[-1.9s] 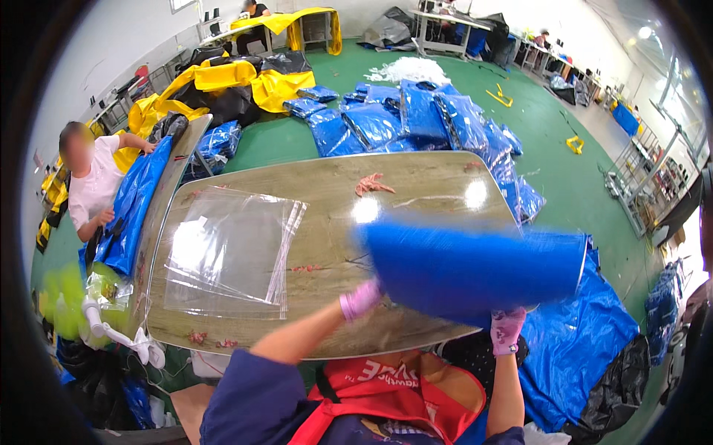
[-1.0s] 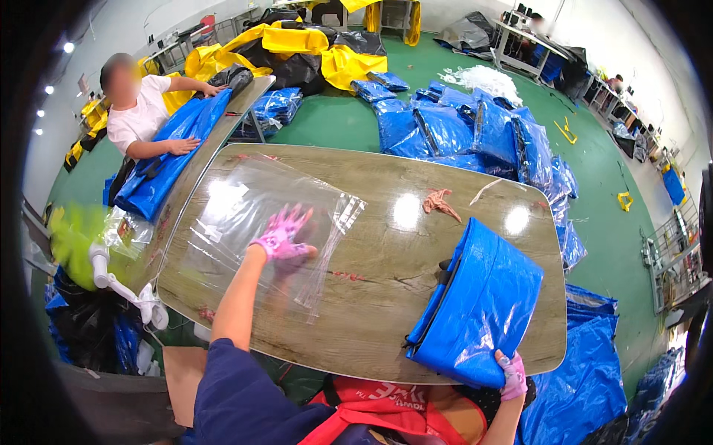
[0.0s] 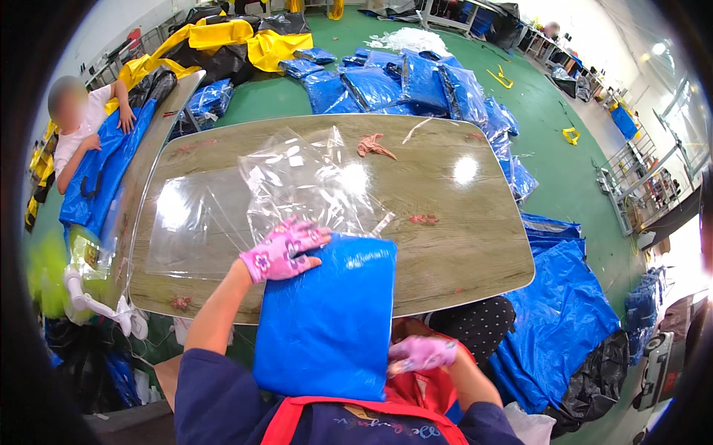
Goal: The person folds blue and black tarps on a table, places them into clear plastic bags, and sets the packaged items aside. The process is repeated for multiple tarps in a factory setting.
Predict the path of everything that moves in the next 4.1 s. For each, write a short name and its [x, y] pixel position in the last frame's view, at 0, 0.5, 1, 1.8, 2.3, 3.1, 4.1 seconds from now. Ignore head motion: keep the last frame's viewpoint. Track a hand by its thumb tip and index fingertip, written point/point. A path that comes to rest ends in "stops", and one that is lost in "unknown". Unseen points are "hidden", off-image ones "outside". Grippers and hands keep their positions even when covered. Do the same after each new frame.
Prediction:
folded blue and black tarp: [329, 317] [325, 308] [325, 304] [351, 306] [398, 320] [389, 315] [404, 323]
clear plastic bag: [310, 191] [342, 179] [339, 177] [370, 221] [418, 250] [420, 236] [434, 281]
left hand: [321, 261]/[328, 236] [309, 265]/[315, 239] [298, 258]/[302, 232] [316, 321]/[310, 296] [337, 319]/[333, 317] [359, 290]/[357, 277] [368, 299]/[362, 284]
right hand: [388, 350]/[383, 342] [389, 230]/[385, 232] [380, 258]/[382, 265] [400, 349]/[407, 327] [431, 357]/[436, 350] [432, 347]/[439, 326] [460, 316]/[451, 301]

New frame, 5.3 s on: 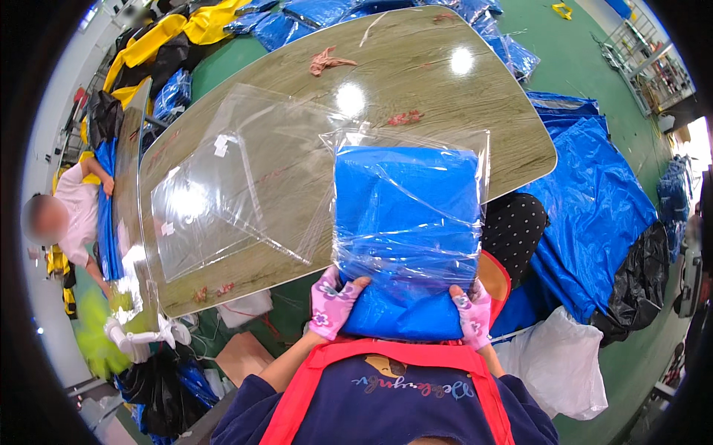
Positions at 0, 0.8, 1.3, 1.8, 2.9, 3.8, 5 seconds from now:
folded blue and black tarp: [407, 239] [411, 210] [439, 189] [503, 74] [517, 81] [649, 209] [385, 199]
clear plastic bag: [408, 211] [406, 181] [434, 183] [504, 67] [511, 75] [649, 196] [386, 188]
left hand: [364, 282]/[356, 272] [380, 313]/[369, 268] [444, 237]/[456, 185] [456, 144]/[413, 106] [467, 246]/[464, 173] unknown
right hand: [451, 289]/[452, 277] [483, 318]/[489, 257] [479, 250]/[524, 212] [574, 192]/[566, 168] [585, 171]/[606, 151] unknown

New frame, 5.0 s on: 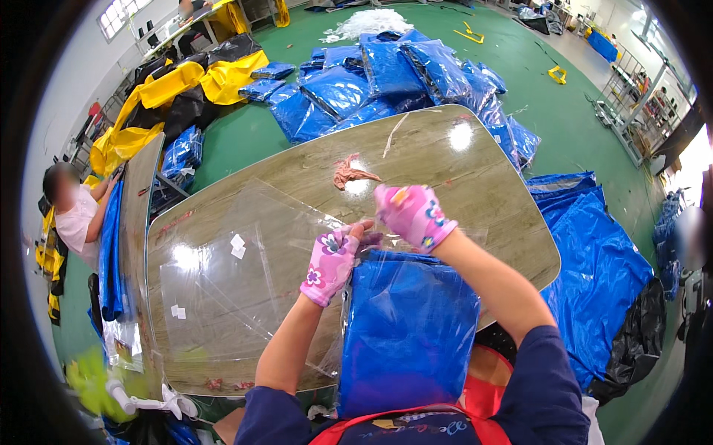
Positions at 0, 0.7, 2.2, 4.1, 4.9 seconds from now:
folded blue and black tarp: [409, 332] [402, 319] [373, 336] [415, 75] [415, 75]
clear plastic bag: [409, 320] [400, 313] [374, 333] [415, 75] [415, 75]
blue and black tarp with strap: [596, 284] [596, 284] [596, 284] [572, 260] [434, 275]
thin adhesive backing strip: [377, 217] [573, 142] hidden hidden hidden
left hand: [360, 227]/[371, 227] [312, 249]/[336, 246] [418, 350]/[393, 316] [445, 313]/[445, 294] [248, 270]/[246, 255]
right hand: [384, 206]/[387, 202] [577, 113]/[578, 105] [493, 339]/[497, 308] [634, 245]/[640, 239] [361, 424]/[337, 408]

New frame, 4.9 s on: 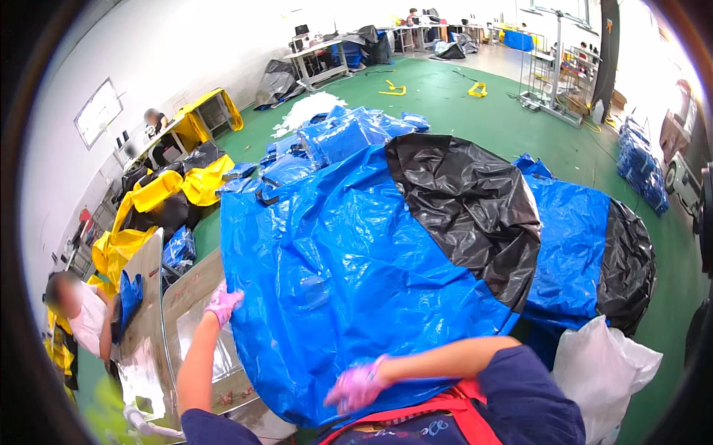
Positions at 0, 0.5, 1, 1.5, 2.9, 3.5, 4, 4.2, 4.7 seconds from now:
blue and black tarp with strap: [373, 267] [341, 270] [354, 265] [343, 250] [306, 292] [350, 267] [378, 241] [376, 242] [367, 261]
left hand: [238, 295]/[236, 289] [202, 301]/[197, 302] [315, 297]/[304, 272] [374, 346]/[389, 319] [198, 396]/[184, 385] [313, 287]/[296, 269] [380, 266]/[370, 239] stops
right hand: [346, 399]/[322, 389] [503, 198]/[511, 204] [456, 190]/[478, 158] [400, 145]/[405, 121] [455, 242]/[437, 248] [460, 256]/[434, 249] [413, 203]/[415, 188] [424, 182]/[426, 171] [438, 284]/[421, 267]

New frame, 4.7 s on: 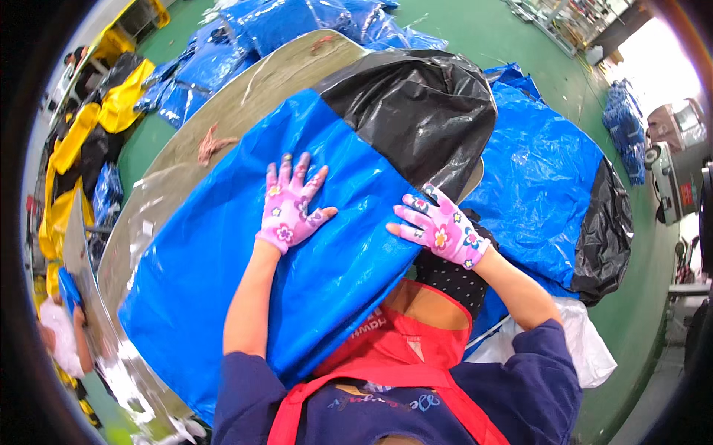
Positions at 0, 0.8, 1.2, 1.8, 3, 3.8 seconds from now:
blue and black tarp with strap: [317, 217] [297, 247] [275, 270] [319, 230] [364, 196] [373, 194]
left hand: [333, 215]/[325, 171] [297, 304]/[308, 278] [196, 385]/[180, 378] [246, 284]/[219, 250] [406, 206]/[381, 170] [408, 215]/[383, 174]
right hand: [420, 253]/[397, 228] [363, 177]/[378, 162] [365, 158]/[384, 149] [356, 173]/[385, 163] [492, 180]/[521, 166] [517, 141]/[517, 146]

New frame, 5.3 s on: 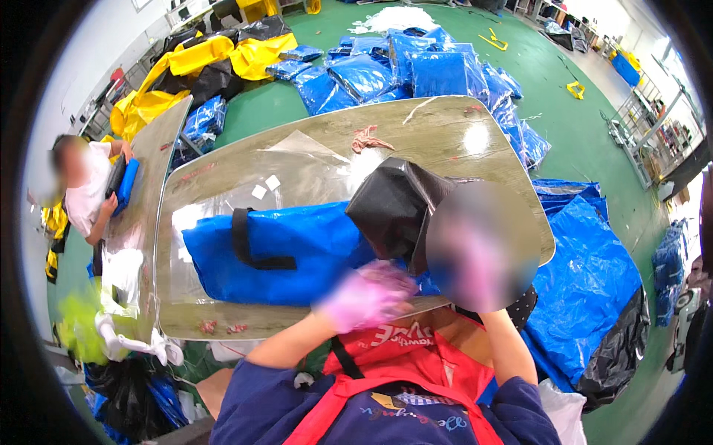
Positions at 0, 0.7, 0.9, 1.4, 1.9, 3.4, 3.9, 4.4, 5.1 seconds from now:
blue and black tarp with strap: [345, 245] [326, 251] [331, 250] [329, 252] [320, 252] [419, 256] [488, 194] [467, 233] [436, 283]
clear plastic bag: [284, 184] [284, 184] [284, 184] [284, 184] [284, 184] [284, 184] [284, 184] [284, 184] [316, 219]
left hand: [399, 298]/[406, 267] [236, 248]/[213, 231] [216, 243]/[203, 243] [190, 248]/[204, 250] [205, 257]/[212, 234] [468, 229]/[485, 217] [439, 252]/[410, 191] [396, 164]/[390, 160] [336, 245]/[339, 228]
right hand: [454, 254]/[437, 229] [339, 250]/[356, 213] [317, 260]/[325, 227] [306, 245]/[306, 217] [306, 247]/[303, 223] [452, 299]/[454, 277] [515, 237]/[509, 234] [488, 276]/[490, 258] [481, 308]/[477, 286]

